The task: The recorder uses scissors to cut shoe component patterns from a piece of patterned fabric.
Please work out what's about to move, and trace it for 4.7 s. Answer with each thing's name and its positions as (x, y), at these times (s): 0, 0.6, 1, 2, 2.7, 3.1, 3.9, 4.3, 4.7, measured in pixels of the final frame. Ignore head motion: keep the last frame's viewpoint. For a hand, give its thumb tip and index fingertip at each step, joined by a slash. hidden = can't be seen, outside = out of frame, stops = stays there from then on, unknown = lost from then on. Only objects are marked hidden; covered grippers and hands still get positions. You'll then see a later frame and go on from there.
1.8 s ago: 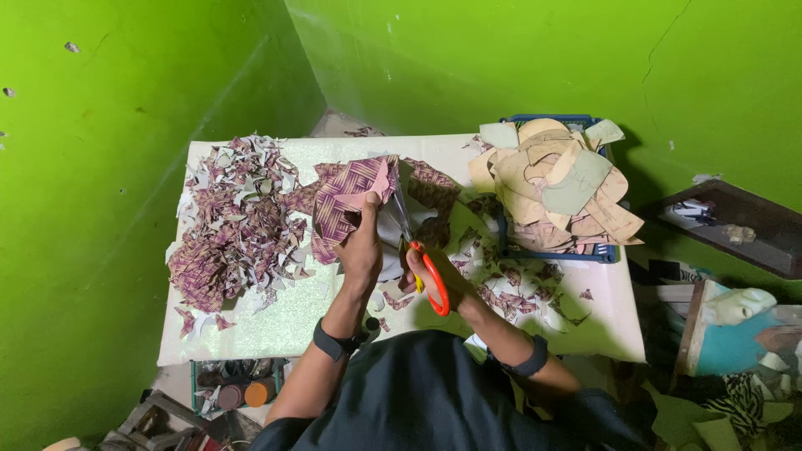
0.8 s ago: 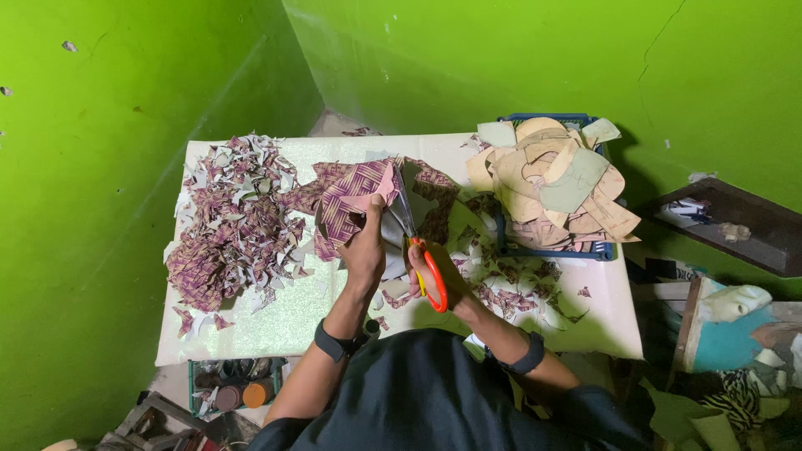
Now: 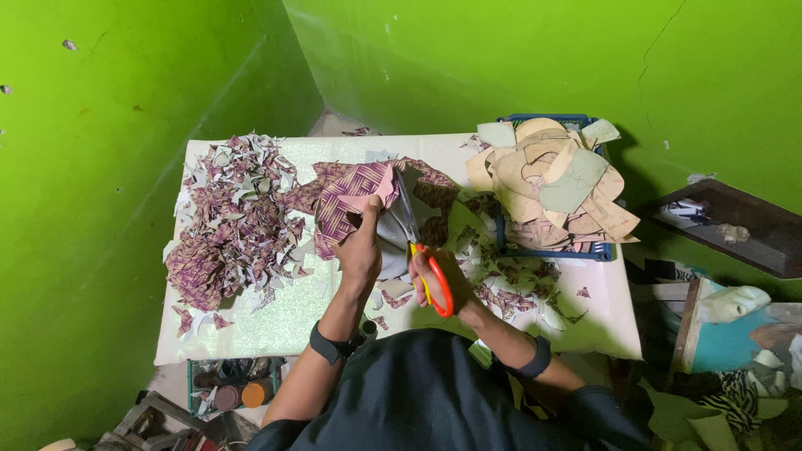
orange and yellow handled scissors: (417, 247) (420, 244) (421, 247) (429, 251) (435, 255) (453, 272) (474, 291) stops
pink shoe pattern template: (378, 194) (382, 198) (380, 197) (379, 204) (374, 206) (368, 231) (378, 267) (379, 275) (383, 278)
left hand: (373, 201)/(378, 202) (378, 204)/(381, 206) (374, 202)/(377, 204) (374, 208)/(375, 207) (369, 210)/(368, 206) (363, 233)/(363, 229) (376, 272)/(369, 258) (376, 279)/(386, 260) (379, 284)/(384, 267)
right hand: (421, 257)/(415, 277) (426, 255)/(418, 276) (421, 256)/(426, 281) (431, 259)/(435, 282) (442, 265)/(447, 289) (480, 293)/(463, 300) (487, 314)/(491, 303) (502, 326)/(494, 299) (503, 336)/(485, 295)

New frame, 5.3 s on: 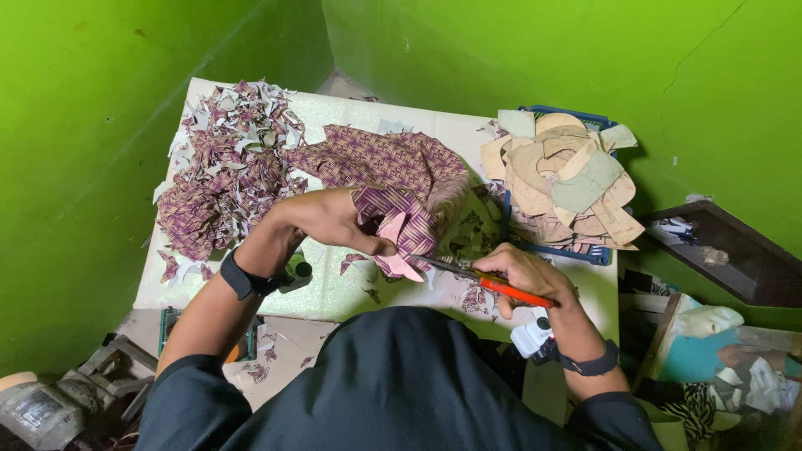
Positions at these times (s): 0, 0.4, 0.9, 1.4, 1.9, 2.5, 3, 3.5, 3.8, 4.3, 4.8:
orange and yellow handled scissors: (480, 277) (480, 276) (479, 275) (478, 275) (479, 273) (478, 273) (480, 271) (475, 267) (473, 264) (465, 261) (460, 261)
pink shoe pattern template: (393, 249) (399, 250) (402, 249) (404, 249) (405, 245) (411, 250) (409, 246) (418, 243) (426, 241) (434, 236) (439, 236)
left hand: (391, 253)/(403, 235) (395, 257)/(399, 241) (401, 256)/(411, 231) (402, 256)/(419, 220) (402, 252)/(417, 219) (410, 260)/(427, 213) (406, 255)/(415, 189) (411, 253)/(421, 195) (420, 248)/(425, 207) (434, 243)/(431, 213) (441, 243)/(439, 219)
right hand: (503, 322)/(494, 286) (505, 329)/(497, 278) (504, 323)/(492, 276) (502, 323)/(492, 274) (499, 323)/(498, 276) (509, 330)/(479, 265) (491, 317)/(500, 275) (500, 313)/(494, 270) (487, 307)/(483, 273) (470, 291)/(473, 276) (458, 286)/(463, 275)

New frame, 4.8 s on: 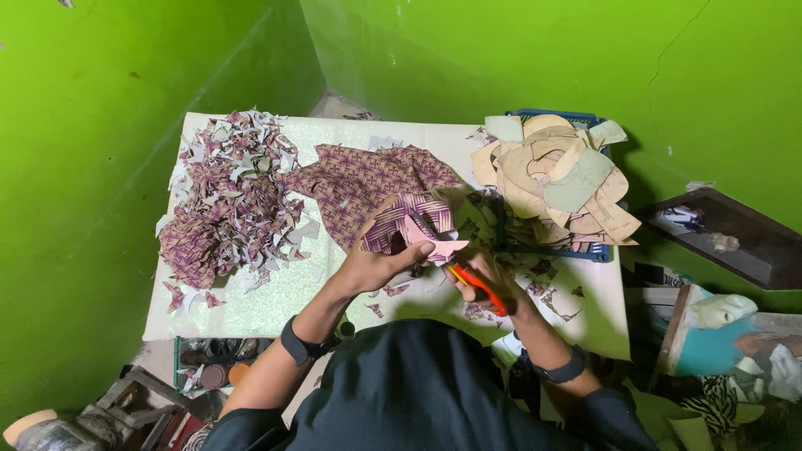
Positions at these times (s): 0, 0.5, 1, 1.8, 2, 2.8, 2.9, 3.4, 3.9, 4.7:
orange and yellow handled scissors: (454, 266) (450, 266) (450, 266) (458, 265) (456, 264) (473, 271) (472, 270) (470, 274) (456, 264) (359, 222)
purple patterned fabric sheet: (375, 180) (374, 180) (375, 181) (376, 183) (376, 184) (386, 185) (384, 185) (388, 186) (391, 187) (293, 202)
pink shoe pattern template: (427, 243) (431, 241) (431, 242) (414, 264) (420, 262) (386, 285) (383, 284) (376, 289) (375, 279) (288, 231)
left hand: (430, 250)/(426, 226) (432, 244)/(422, 230) (433, 247)/(427, 223) (411, 273)/(419, 223) (424, 272)/(430, 244) (379, 287)/(403, 267) (379, 289)/(407, 270) (372, 296)/(380, 280) (370, 284)/(392, 277) (269, 235)/(242, 179)
right hand: (452, 290)/(459, 279) (443, 287)/(450, 279) (461, 291)/(443, 275) (483, 257)/(457, 274) (484, 258)/(459, 277) (493, 287)/(473, 275) (490, 300)/(475, 275) (507, 315)/(484, 262) (468, 280)/(473, 278) (323, 255)/(334, 231)

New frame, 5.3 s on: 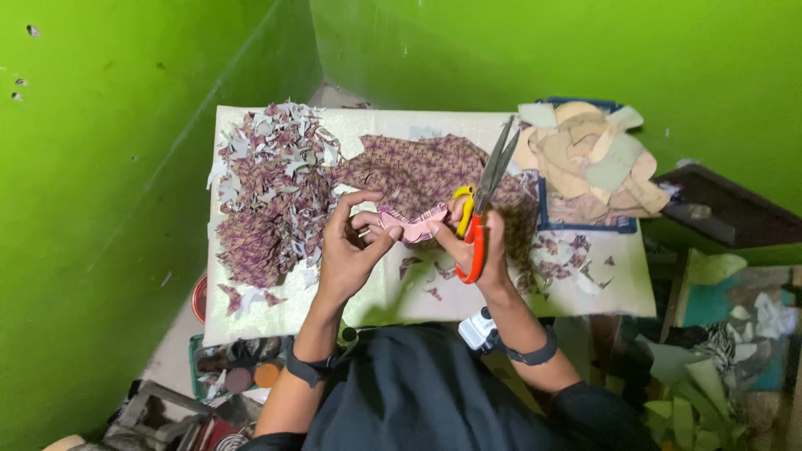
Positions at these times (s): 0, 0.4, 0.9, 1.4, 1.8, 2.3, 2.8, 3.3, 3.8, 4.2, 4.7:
orange and yellow handled scissors: (477, 210) (471, 217) (474, 210) (489, 200) (499, 202) (475, 232) (461, 235) stops
pink shoe pattern template: (412, 229) (420, 239) (434, 224) (434, 203) (426, 187) (411, 149) (418, 158) (418, 159) (415, 158) (409, 156) (423, 161)
left hand: (397, 232)/(380, 197) (386, 209)/(411, 222) (429, 235)/(427, 223) (434, 218)/(427, 206) (427, 204)/(417, 185) (419, 164)/(397, 140) (426, 175)/(408, 153) (427, 177)/(404, 153) (423, 175)/(402, 153) (420, 173)/(396, 149) (432, 178)/(411, 153)
right hand: (432, 228)/(454, 222) (440, 231)/(459, 221) (442, 211)/(466, 203) (447, 203)/(470, 200) (455, 209)/(475, 205) (469, 258)/(455, 239) (449, 258)/(455, 234) (453, 262)/(447, 243) (449, 262)/(455, 246) (442, 260)/(456, 243) (450, 260)/(451, 234)

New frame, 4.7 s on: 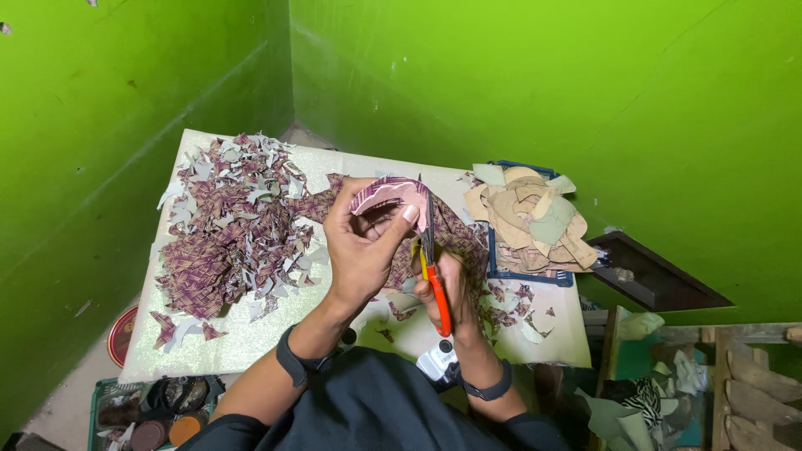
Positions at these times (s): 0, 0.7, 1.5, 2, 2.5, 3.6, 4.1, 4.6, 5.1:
orange and yellow handled scissors: (431, 263) (429, 258) (481, 237) (473, 243) (449, 265) (434, 277) (434, 276) (474, 258) (461, 255)
pink shoe pattern template: (402, 195) (409, 196) (413, 226) (416, 232) (402, 204) (402, 210) (402, 209) (416, 240) (415, 244)
left hand: (409, 211)/(391, 187) (413, 213)/(396, 191) (416, 243)/(410, 222) (420, 246)/(417, 232) (406, 218)/(397, 204) (408, 224)/(399, 207) (406, 226)/(398, 208) (418, 254)/(414, 239) (413, 252)/(414, 246)
right hand: (421, 288)/(417, 267) (418, 285)/(418, 272) (432, 251)/(446, 246) (429, 253)/(447, 252) (441, 297)/(426, 272) (433, 312)/(424, 294) (427, 309)/(426, 287) (431, 257)/(451, 251) (426, 253)/(444, 252)

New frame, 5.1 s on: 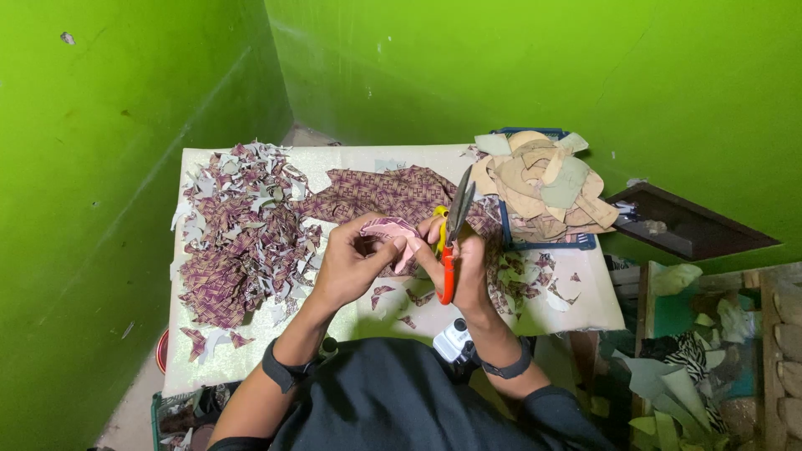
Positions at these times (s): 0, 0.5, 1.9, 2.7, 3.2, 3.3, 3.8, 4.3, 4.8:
orange and yellow handled scissors: (449, 241) (429, 278) (417, 255) (420, 250) (443, 251) (450, 248) (451, 243) (447, 249) (421, 268)
pink shoe pattern template: (401, 236) (358, 192) (388, 215) (380, 210) (387, 232) (388, 238) (396, 240) (382, 217) (379, 208)
left hand: (400, 244)/(401, 237) (358, 196)/(358, 188) (389, 219)/(387, 209) (383, 214)/(382, 207) (393, 241)/(384, 237) (393, 248)/(389, 243) (397, 248)/(394, 236) (387, 227)/(383, 220) (381, 219)/(379, 206)
right hand: (413, 243)/(431, 240) (422, 297)/(424, 292) (408, 275)/(411, 266) (403, 267)/(413, 271) (413, 262)/(424, 256) (414, 257)/(427, 253) (413, 251)/(427, 249) (417, 260)/(426, 255) (414, 293)/(404, 274)

